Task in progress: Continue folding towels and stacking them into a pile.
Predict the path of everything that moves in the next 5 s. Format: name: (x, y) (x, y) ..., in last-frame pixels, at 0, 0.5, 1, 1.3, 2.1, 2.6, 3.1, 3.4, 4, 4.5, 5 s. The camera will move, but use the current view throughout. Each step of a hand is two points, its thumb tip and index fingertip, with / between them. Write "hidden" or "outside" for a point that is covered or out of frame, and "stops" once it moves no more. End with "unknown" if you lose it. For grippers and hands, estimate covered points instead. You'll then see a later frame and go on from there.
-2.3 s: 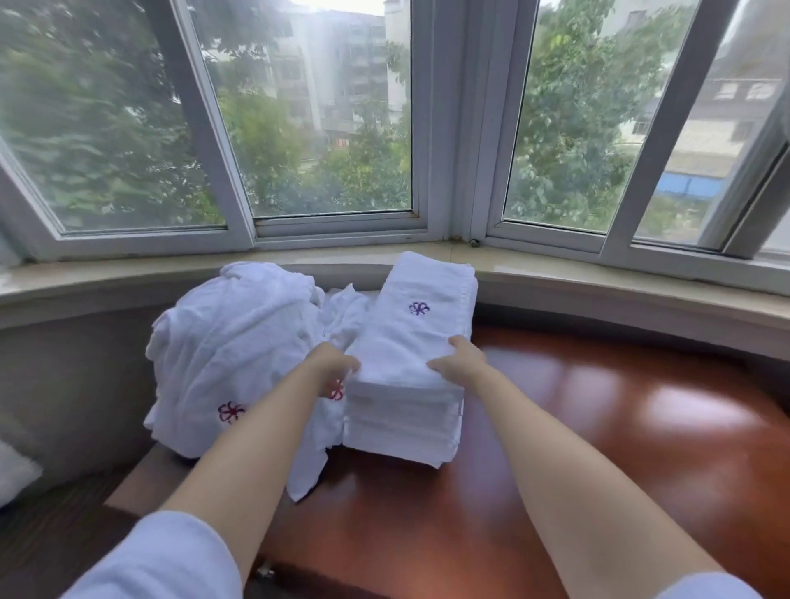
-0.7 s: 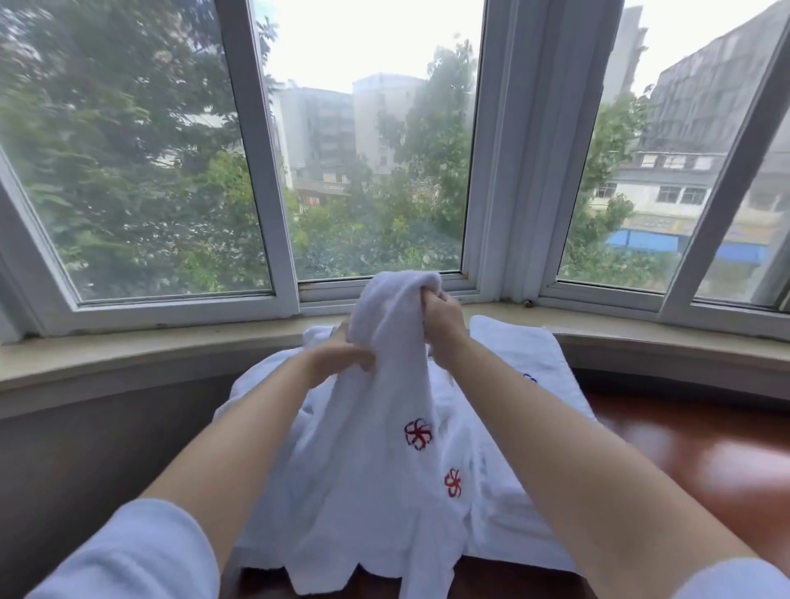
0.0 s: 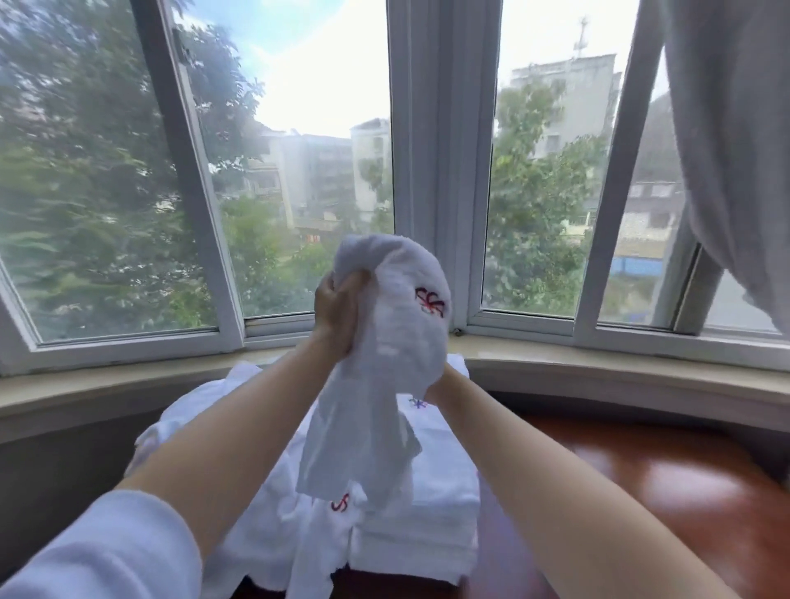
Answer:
white towel with red flower emblem: (383, 352) (676, 470) (692, 569) (672, 497) outside (697, 476) (660, 379) (594, 475) (588, 502) (625, 556) (616, 553)
left hand: (368, 273)/(366, 276) (570, 373)/(562, 384) (580, 438)/(573, 450) (546, 385)/(526, 386) outside (549, 354)/(544, 336) (539, 289)/(523, 279) (517, 441)/(497, 444) (542, 533)/(535, 523) (525, 556)/(498, 547) (573, 567)/(566, 571)
right hand: (390, 347)/(383, 336) (658, 435)/(630, 421) (658, 491)/(638, 495) (780, 454)/(768, 439) outside (770, 391)/(764, 369) (715, 296)/(709, 279) (660, 465)/(657, 466) (626, 570)/(624, 571) outside outside

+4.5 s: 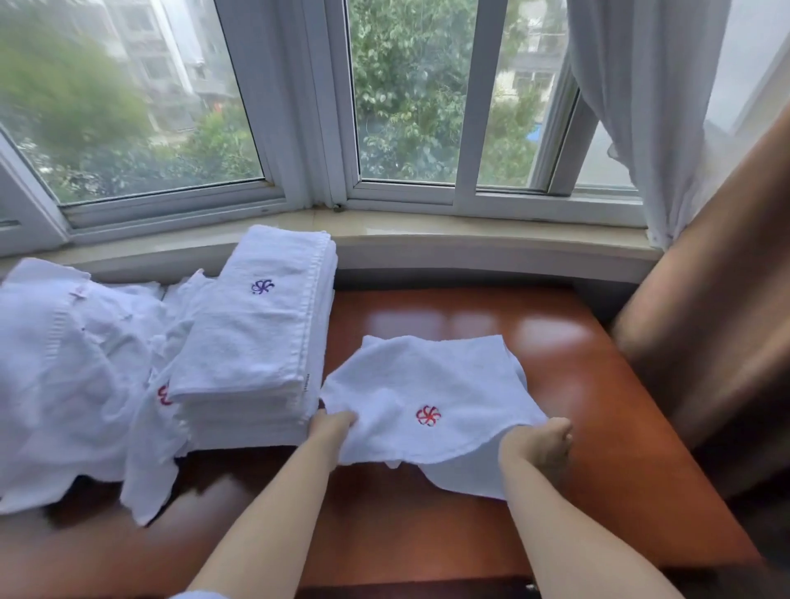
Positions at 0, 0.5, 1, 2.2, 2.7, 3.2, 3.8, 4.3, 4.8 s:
white towel with red flower emblem: (432, 405) (432, 404) (440, 421) (446, 448) (449, 451) (442, 449) (442, 453) (460, 382) (464, 401)
left hand: (357, 416)/(341, 411) (398, 418)/(398, 421) (364, 403)/(372, 408) (341, 481)/(328, 484) (323, 433)/(313, 437) (354, 443)/(360, 434) (354, 503)/(324, 494) (327, 308)/(323, 323) (308, 277)/(307, 309)
right hand: (540, 440)/(547, 428) (496, 443)/(496, 442) (551, 468)/(566, 468) (589, 514)/(583, 515) (603, 504)/(605, 500) (594, 458)/(591, 459) (555, 518)/(566, 513) (616, 333)/(608, 344) (667, 290)/(648, 298)

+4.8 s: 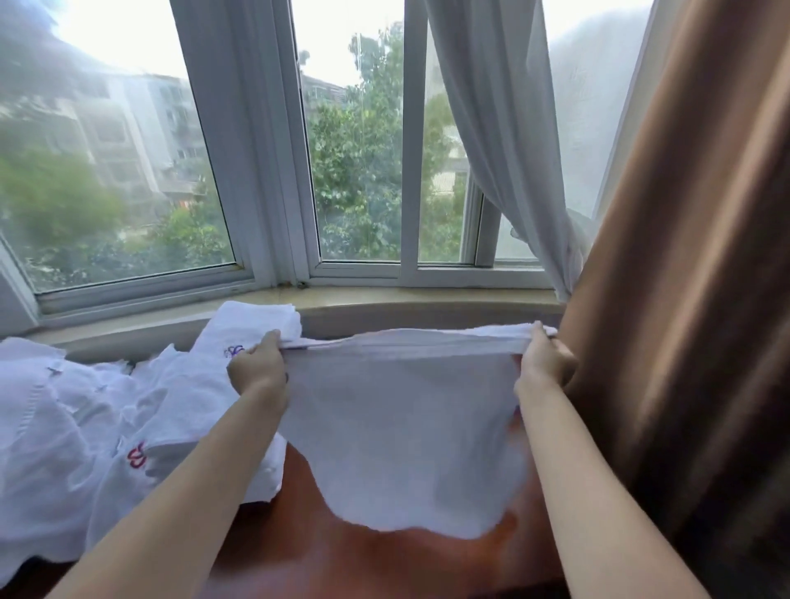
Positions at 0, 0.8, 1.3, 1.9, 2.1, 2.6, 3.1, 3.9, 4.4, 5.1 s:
white towel with red flower emblem: (405, 420) (406, 374) (415, 449) (415, 458) (419, 471) (426, 472) (425, 471) (421, 468) (420, 469) (416, 475)
left hand: (278, 331)/(277, 354) (311, 390)/(317, 412) (324, 539)/(318, 532) (319, 533)/(316, 533) (349, 595)/(353, 587) (332, 484)/(348, 472) (325, 465)/(322, 449) (310, 438)/(306, 447) (308, 429)/(303, 408) (328, 489)/(294, 466)
right hand: (538, 323)/(528, 330) (516, 378)/(509, 391) (531, 498)/(532, 506) (532, 516)/(555, 507) (484, 488)/(486, 474) (331, 548)/(343, 528) (395, 515)/(394, 515) (397, 519)/(401, 514) (357, 583)/(334, 558) (366, 544)/(359, 542)

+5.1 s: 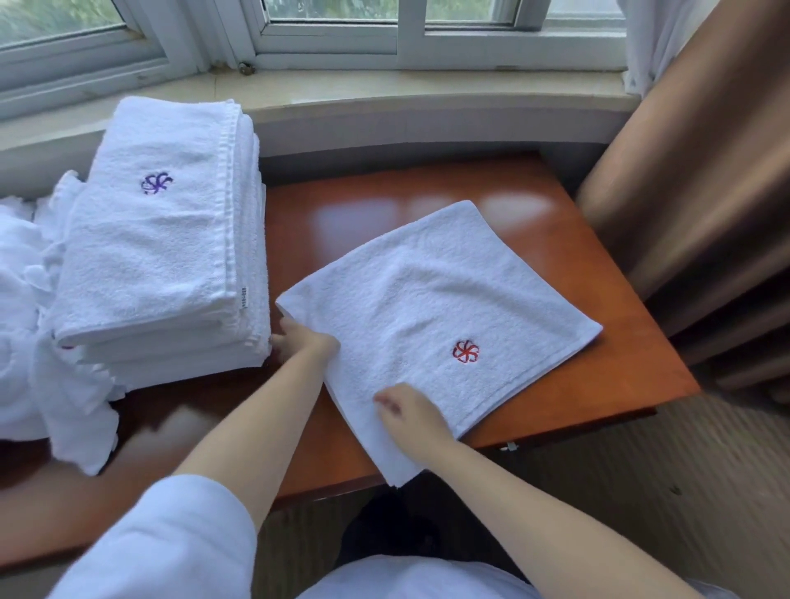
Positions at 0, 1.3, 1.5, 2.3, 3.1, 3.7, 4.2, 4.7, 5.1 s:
white towel with red flower emblem: (430, 327) (416, 351) (415, 348) (458, 404) (422, 329) (426, 320) (422, 331) (405, 314) (160, 214)
left hand: (328, 344)/(283, 321) (312, 346)/(298, 343) (312, 336)/(304, 327) (272, 357)/(252, 362) (317, 351)/(285, 343) (301, 249)/(304, 254) (315, 348)/(302, 352) (316, 231)/(336, 233) outside/(29, 74)
right hand: (379, 403)/(370, 398) (499, 310)/(515, 306) (519, 305)/(515, 297) (672, 338)/(693, 330) (539, 341)/(556, 339) (572, 284)/(572, 286) (538, 363)/(556, 365) (476, 219)/(480, 206) (110, 102)/(122, 89)

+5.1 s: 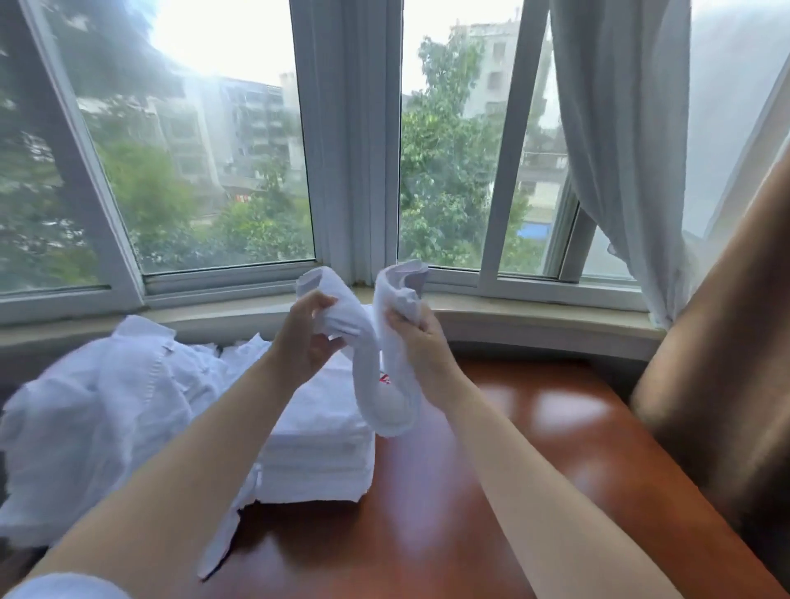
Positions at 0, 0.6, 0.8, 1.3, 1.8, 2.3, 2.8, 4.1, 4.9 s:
white towel with red flower emblem: (380, 364) (258, 331) (247, 327) (271, 310) (258, 299) (204, 298) (280, 257) (212, 288) (219, 301)
white towel with red flower emblem: (235, 377) (235, 377) (235, 377) (226, 417) (170, 338) (34, 281) (192, 232) (336, 313) (336, 313)
left hand: (336, 301)/(352, 302) (216, 340)/(230, 330) (214, 351)/(214, 341) (275, 403)/(272, 362) (218, 307)/(212, 300) (91, 266)/(104, 238) (208, 216)/(211, 189) (225, 296)/(231, 306) (191, 289)/(180, 282)
right hand: (383, 315)/(389, 311) (267, 310)/(281, 309) (269, 306)/(284, 305) (294, 300)/(307, 291) (278, 291)/(291, 287) (229, 285)/(241, 286) (303, 249)/(318, 244) (230, 267)/(244, 260) (247, 269)/(250, 272)

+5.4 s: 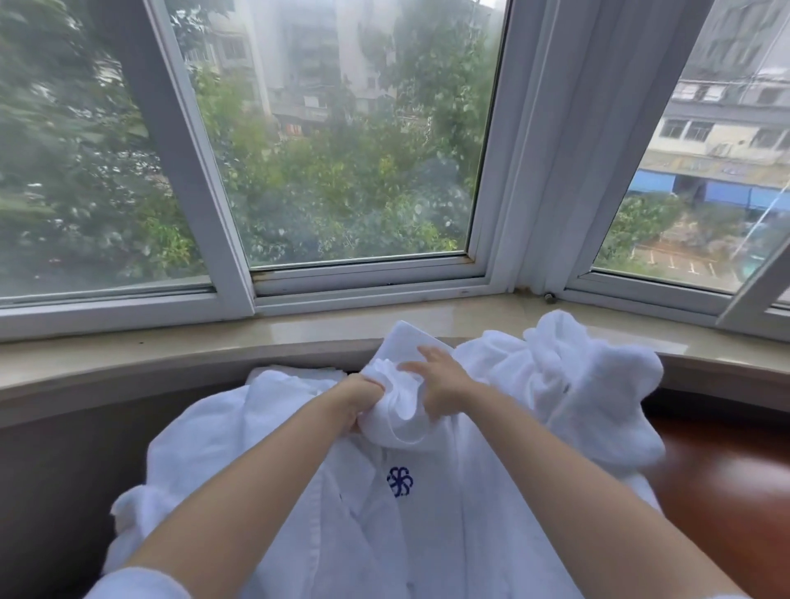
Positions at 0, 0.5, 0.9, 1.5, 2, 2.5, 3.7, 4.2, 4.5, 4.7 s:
white towel with red flower emblem: (401, 389) (400, 455) (411, 494) (400, 491) (419, 460) (410, 467) (406, 473) (397, 478) (406, 508) (406, 513)
left hand: (386, 398)/(391, 396) (396, 460)/(347, 391) (380, 475)/(363, 451) (334, 512)/(354, 511) (376, 582)/(411, 556) (357, 585)/(367, 575) outside/(356, 587) outside/(343, 566) stops
right hand: (429, 404)/(401, 364) (430, 506)/(392, 440) (443, 512)/(452, 501) (393, 587)/(405, 520) (474, 501)/(460, 496) (462, 528)/(445, 495) (449, 555)/(443, 517) (441, 555)/(424, 518) outside/(365, 591) outside

